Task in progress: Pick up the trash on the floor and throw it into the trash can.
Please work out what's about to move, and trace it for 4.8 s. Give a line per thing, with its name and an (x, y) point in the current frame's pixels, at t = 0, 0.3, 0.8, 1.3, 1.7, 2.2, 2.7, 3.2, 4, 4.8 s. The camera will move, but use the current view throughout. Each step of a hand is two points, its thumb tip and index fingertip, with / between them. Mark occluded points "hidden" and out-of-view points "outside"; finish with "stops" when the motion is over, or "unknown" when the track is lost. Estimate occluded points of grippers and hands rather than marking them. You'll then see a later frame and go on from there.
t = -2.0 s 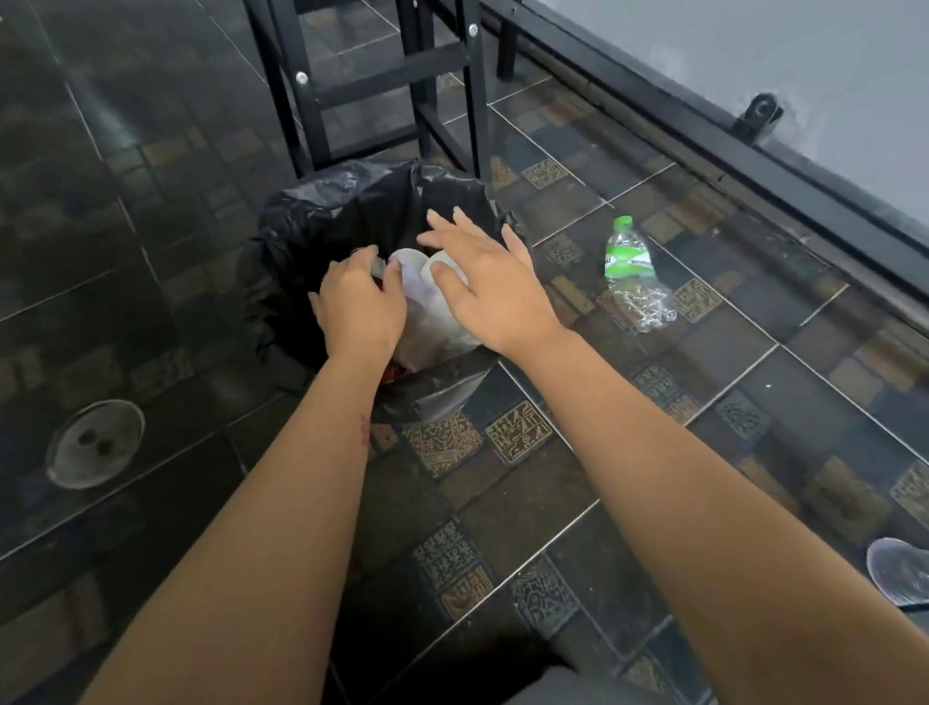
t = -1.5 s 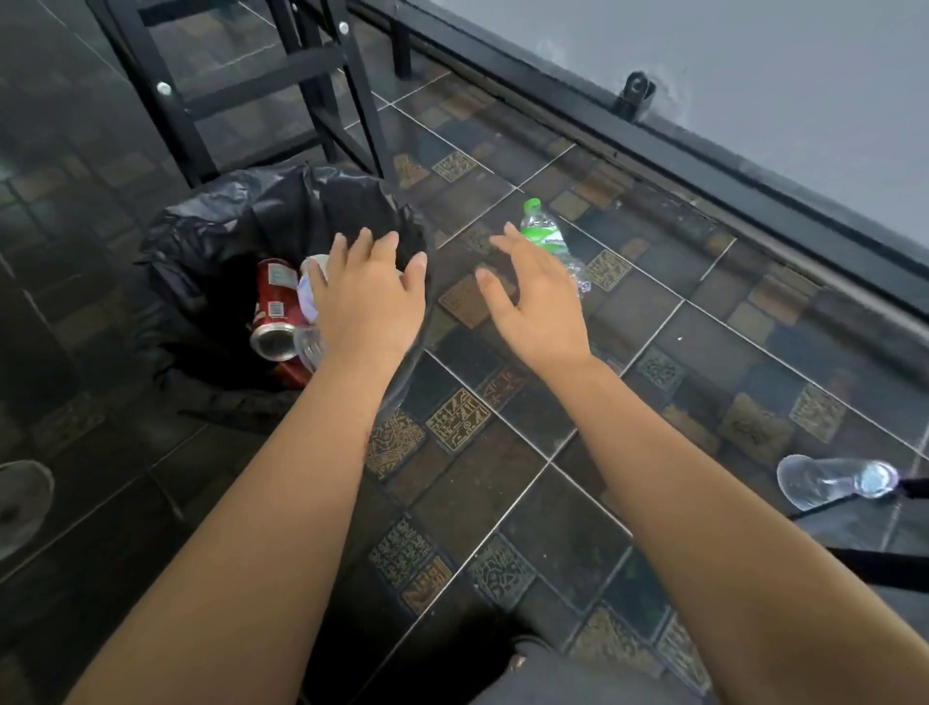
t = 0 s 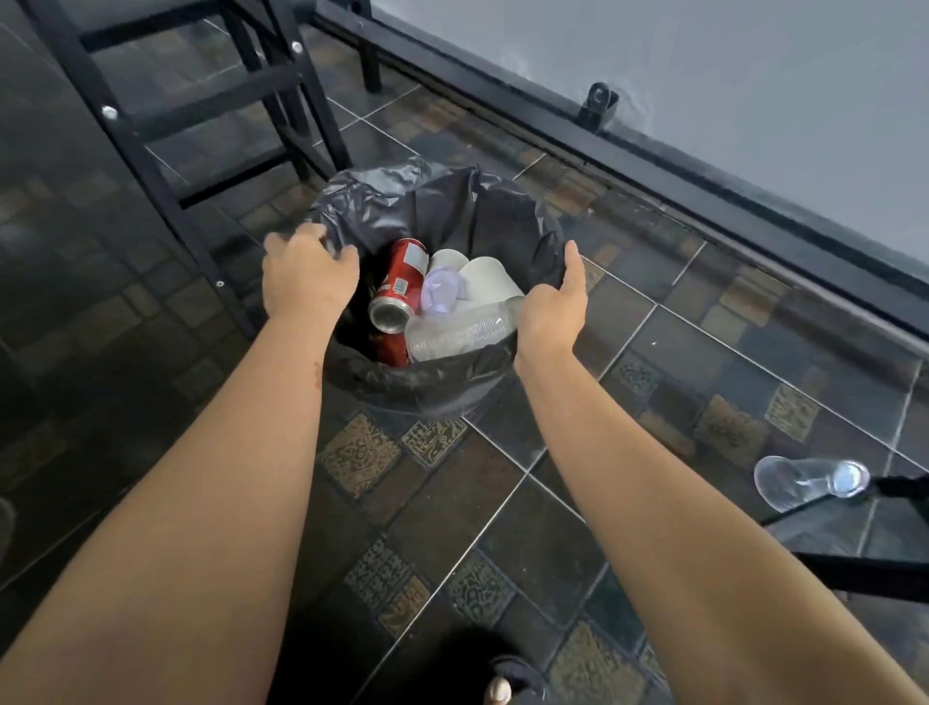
trash can with black liner: (436, 286) (390, 261) (377, 251) (377, 251) (377, 251) (377, 251) (377, 251) (390, 260) (611, 252) (603, 261)
crumpled pale lilac paper: (441, 291) (396, 263) (396, 263) (396, 263) (396, 263) (396, 263) (396, 263) (400, 275) (601, 275) (599, 273)
clear ribbed plastic cup: (462, 330) (405, 292) (405, 292) (405, 292) (405, 292) (405, 292) (405, 292) (407, 304) (612, 298) (605, 294)
plastic bottle with green label: (488, 251) (488, 251) (488, 251) (488, 251) (541, 249) (532, 147) (356, 223) (375, 236) (626, 235) (623, 235)
left hand: (348, 242)/(322, 230) (366, 248)/(338, 220) (510, 261)/(482, 220) (515, 259)/(484, 215) (515, 257)/(480, 216) (398, 229)/(365, 205) (308, 257)/(254, 236) (292, 235)/(263, 223) (561, 180)/(537, 163) (650, 215)/(635, 201)
right hand: (547, 306)/(573, 251) (498, 255)/(523, 212) (547, 314)/(571, 289) (518, 306)/(521, 278) (538, 330)/(557, 310) (551, 217)/(581, 205) (405, 263)/(421, 240) (501, 248)/(520, 199) (720, 285)/(777, 266) (720, 363)/(764, 362)

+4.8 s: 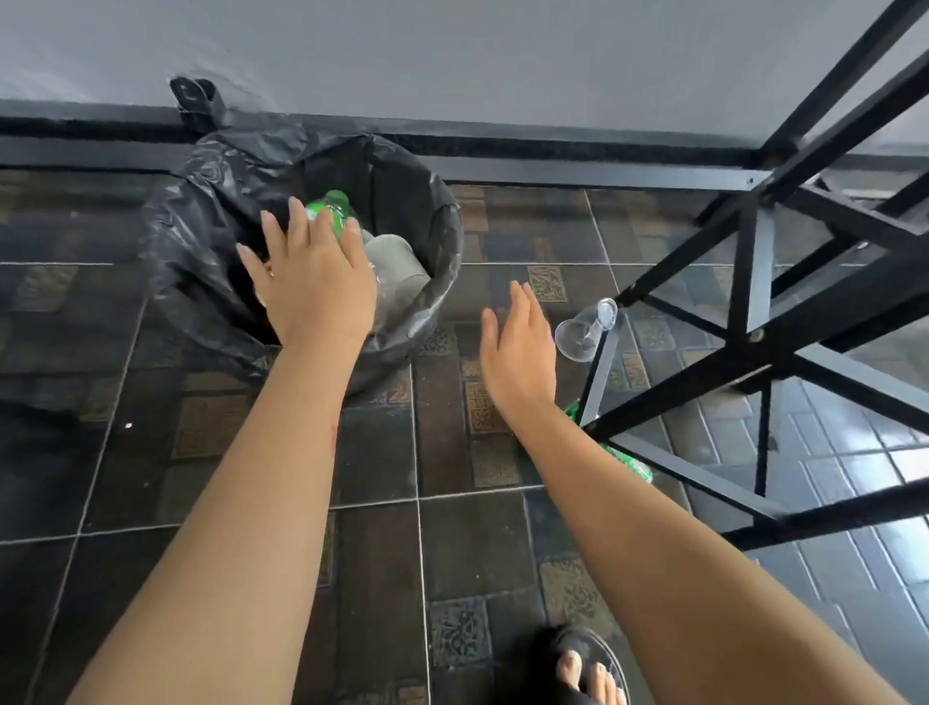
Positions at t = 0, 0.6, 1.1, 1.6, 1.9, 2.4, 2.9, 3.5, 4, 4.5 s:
trash can with black liner: (305, 254) (305, 254) (305, 254) (305, 254) (305, 254) (305, 254) (305, 254) (305, 254) (341, 270) (345, 279)
clear ribbed plastic cup: (388, 305) (388, 305) (388, 305) (388, 305) (388, 305) (388, 305) (388, 305) (388, 305) (388, 305) (366, 331)
clear plastic cup: (585, 330) (585, 330) (585, 330) (604, 314) (591, 325) (558, 336) (444, 161) (324, 221) (240, 263) (212, 254)
green Sprite can: (617, 454) (617, 454) (617, 454) (597, 428) (602, 458) (562, 480) (551, 264) (368, 216) (392, 239) (414, 214)
left hand: (343, 222)/(318, 209) (563, 355)/(550, 321) (572, 380)/(544, 332) (604, 331)/(612, 290) (598, 335)/(592, 300) (578, 330)/(564, 292) (461, 119)/(411, 64) (254, 188)/(215, 184) (182, 204)/(199, 211) (141, 175)/(152, 177)
right hand: (491, 309)/(517, 283) (538, 463)/(552, 428) (590, 482)/(628, 460) (586, 464)/(617, 436) (585, 481)/(618, 468) (540, 503)/(585, 480) (516, 294)/(576, 284) (364, 221)/(393, 186) (423, 203)/(434, 171) (478, 221)/(463, 150)

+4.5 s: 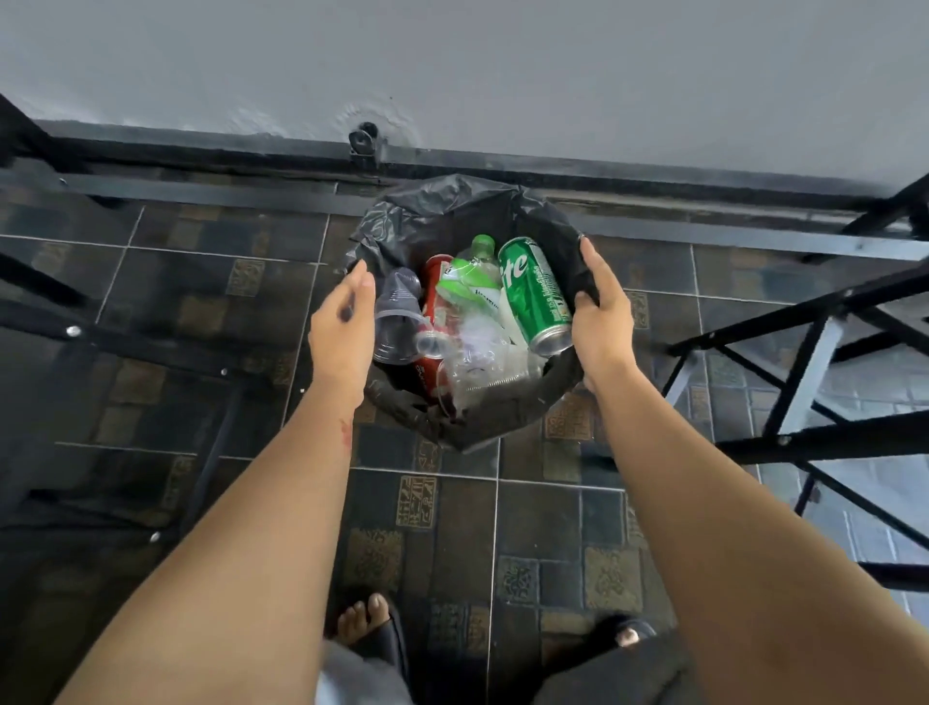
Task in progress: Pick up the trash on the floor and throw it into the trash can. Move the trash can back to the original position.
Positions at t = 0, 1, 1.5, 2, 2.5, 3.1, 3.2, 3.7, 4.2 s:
trash can with black liner: (467, 313) hidden hidden hidden hidden outside outside outside outside
clear ribbed plastic cup: (491, 378) hidden hidden hidden hidden outside outside outside outside
plastic bottle with green label: (473, 298) hidden hidden hidden hidden outside outside outside outside
clear plastic cup: (396, 315) hidden hidden hidden hidden outside outside outside outside
green Sprite can: (536, 295) hidden hidden hidden hidden outside outside outside outside

